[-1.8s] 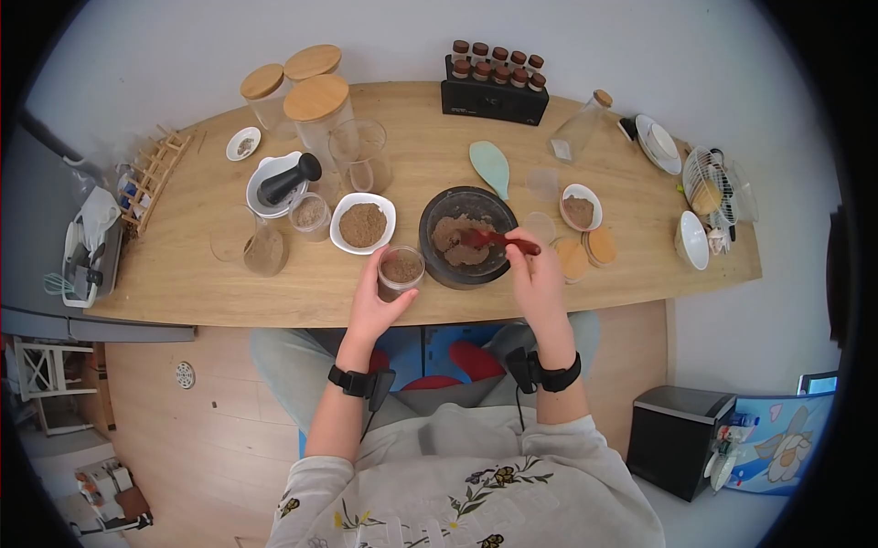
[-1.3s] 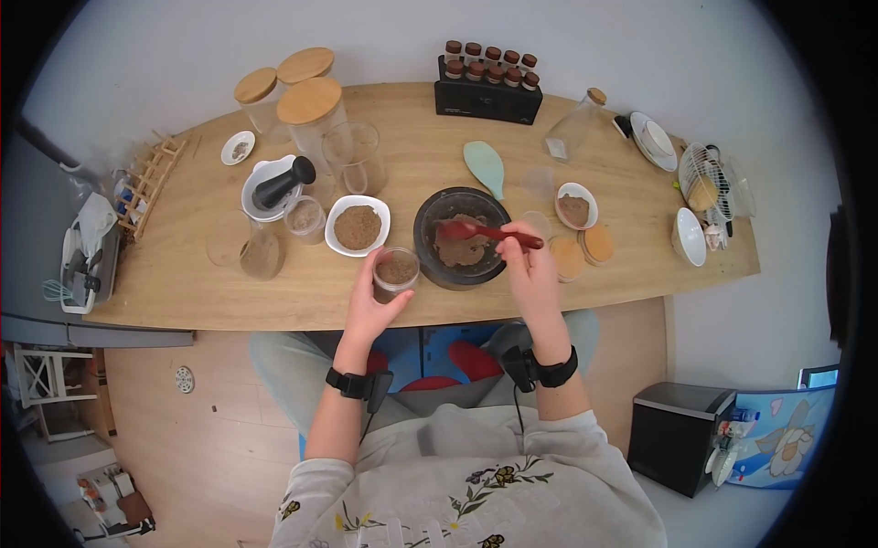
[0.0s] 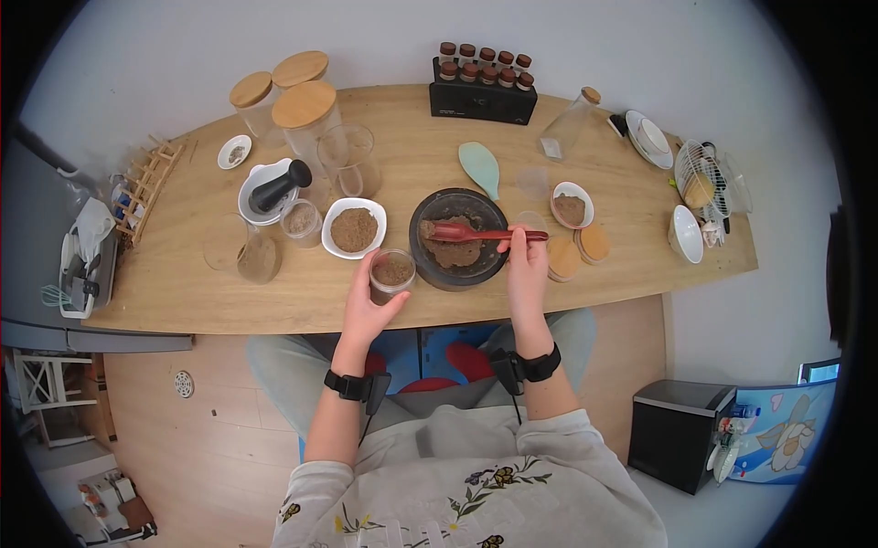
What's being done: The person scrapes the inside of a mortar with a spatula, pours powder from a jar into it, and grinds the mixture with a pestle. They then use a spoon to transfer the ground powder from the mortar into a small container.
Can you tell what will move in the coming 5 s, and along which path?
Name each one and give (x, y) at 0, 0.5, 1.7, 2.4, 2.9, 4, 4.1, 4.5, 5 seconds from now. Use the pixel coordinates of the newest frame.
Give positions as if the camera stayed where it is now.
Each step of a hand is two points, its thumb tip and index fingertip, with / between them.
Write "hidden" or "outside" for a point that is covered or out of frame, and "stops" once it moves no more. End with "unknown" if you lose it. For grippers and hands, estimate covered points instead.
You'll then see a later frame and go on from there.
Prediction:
small red spatula: (488, 234) (490, 236) (494, 232) (481, 243) (509, 233) (502, 235) (501, 236) (479, 240) (511, 228)
right hand: (519, 230)/(510, 227) (528, 234)/(517, 230) (503, 241)/(506, 230) (490, 259)/(486, 246) (521, 236)/(521, 225) (538, 227)/(526, 228) (537, 229)/(525, 228) (505, 248)/(500, 236) (519, 229)/(524, 222)

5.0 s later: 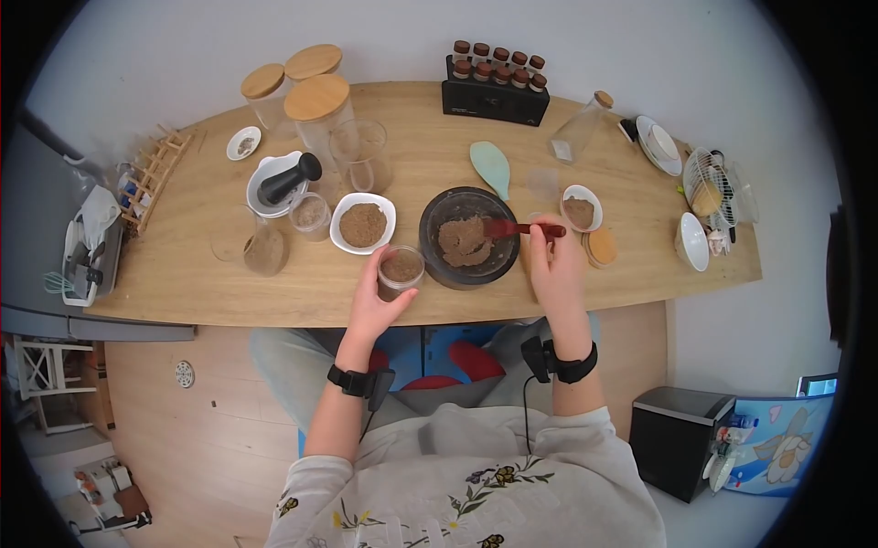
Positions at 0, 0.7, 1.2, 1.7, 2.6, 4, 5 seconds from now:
small red spatula: (523, 229) (501, 234) (470, 254) (494, 244) (502, 234) (506, 251) (511, 256)
right hand: (530, 230)/(535, 223) (532, 227)/(522, 227) (499, 249)/(493, 244) (514, 242)/(513, 236) (528, 226)/(523, 228) (528, 267)/(528, 253) (526, 280)/(529, 265)

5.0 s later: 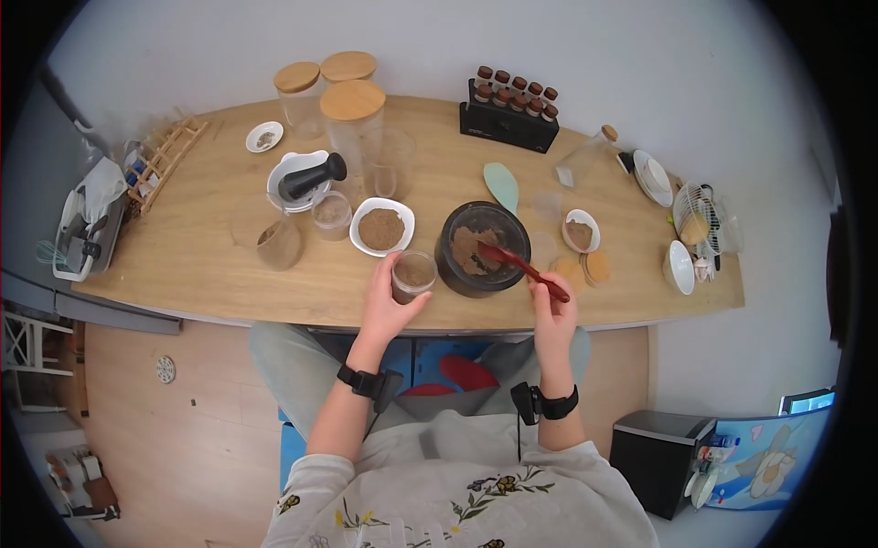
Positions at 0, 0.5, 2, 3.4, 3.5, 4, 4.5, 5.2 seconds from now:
small red spatula: (523, 267) (412, 209) (274, 225) stops
mint green spoon with wooden handle: (517, 219) (517, 219) (536, 237) (584, 238) (570, 237) (540, 201) (579, 186) (566, 193)
right hand: (539, 287)/(542, 274) (433, 224)/(438, 206) (560, 289)/(568, 288) (585, 214)/(590, 245) (558, 215)/(566, 243) (533, 181)/(540, 208) (575, 156)/(575, 187) (548, 173)/(554, 203)

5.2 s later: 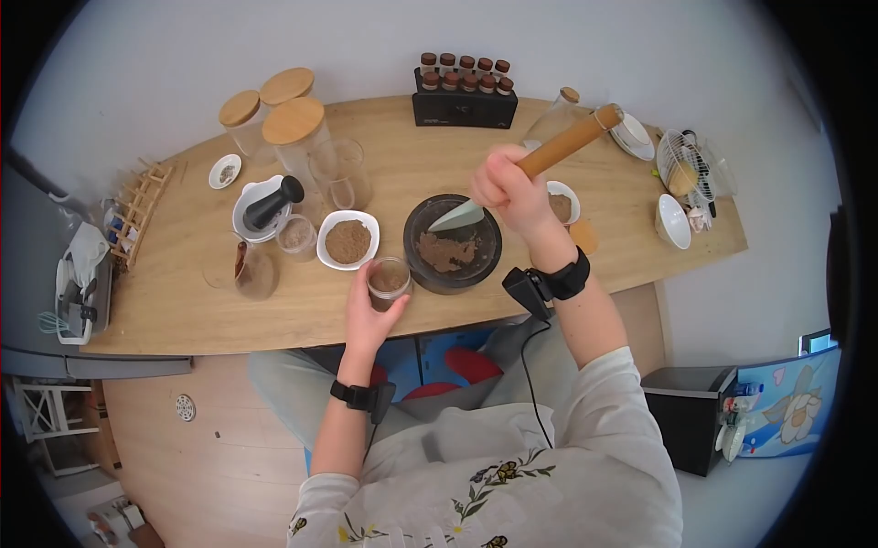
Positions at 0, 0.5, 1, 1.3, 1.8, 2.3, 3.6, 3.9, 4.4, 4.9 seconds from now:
mint green spoon with wooden handle: (521, 171) (475, 187) (487, 200) (495, 237) (501, 174) (468, 178) (526, 169) (510, 179) (506, 175) (508, 166)
right hand: (485, 157)/(501, 188) (438, 193)/(468, 208) (441, 202)/(472, 220) (452, 244)/(480, 249) (458, 175)/(490, 196) (431, 189)/(458, 202) (540, 123)/(541, 152) (516, 137)/(519, 164) (483, 153)/(490, 179) (506, 131)/(510, 159)

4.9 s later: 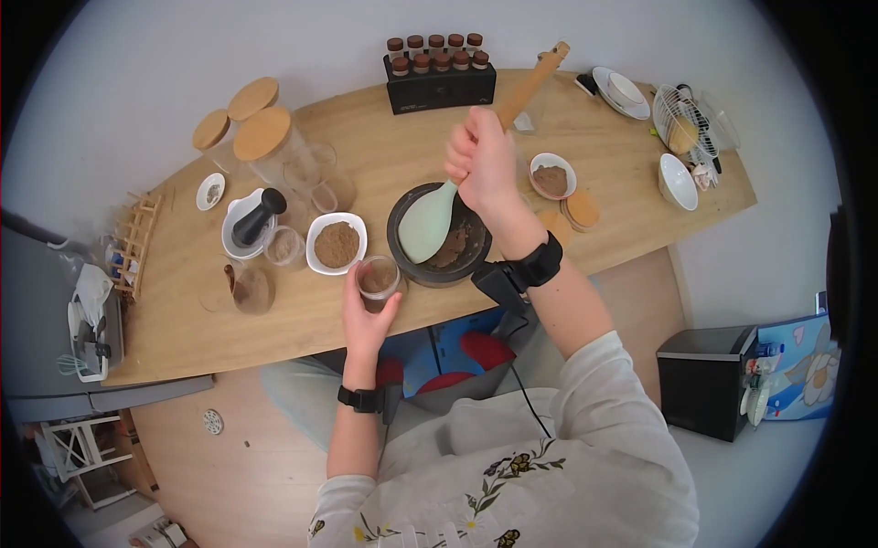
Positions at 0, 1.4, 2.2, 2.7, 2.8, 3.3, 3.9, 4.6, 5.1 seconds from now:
mint green spoon with wooden handle: (481, 148) (472, 152) (467, 143) (476, 130) (462, 138) (475, 181) (429, 141) (444, 164) (437, 138)
right hand: (473, 110)/(482, 139) (452, 120)/(475, 144) (439, 113)/(437, 136) (444, 79)/(460, 119) (422, 93)/(448, 129) (434, 171)/(460, 195) (383, 140)/(418, 154) (406, 161)/(418, 177) (390, 103)/(413, 128)

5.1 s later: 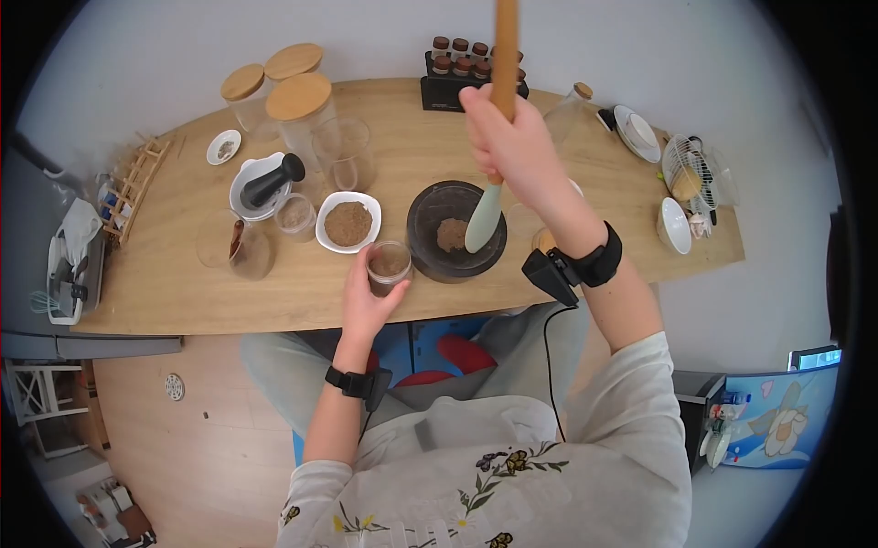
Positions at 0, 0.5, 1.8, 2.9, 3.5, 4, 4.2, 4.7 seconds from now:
mint green spoon with wooden handle: (501, 138) (483, 163) (564, 166) (565, 192) (565, 196) (557, 218) (550, 228) (544, 248)
right hand: (468, 95)/(479, 123) (457, 143)/(465, 165) (551, 131)/(554, 157) (543, 174)/(545, 188) (541, 191)/(556, 194) (557, 204)/(562, 215) (560, 213)/(565, 225) (560, 235)/(555, 245)

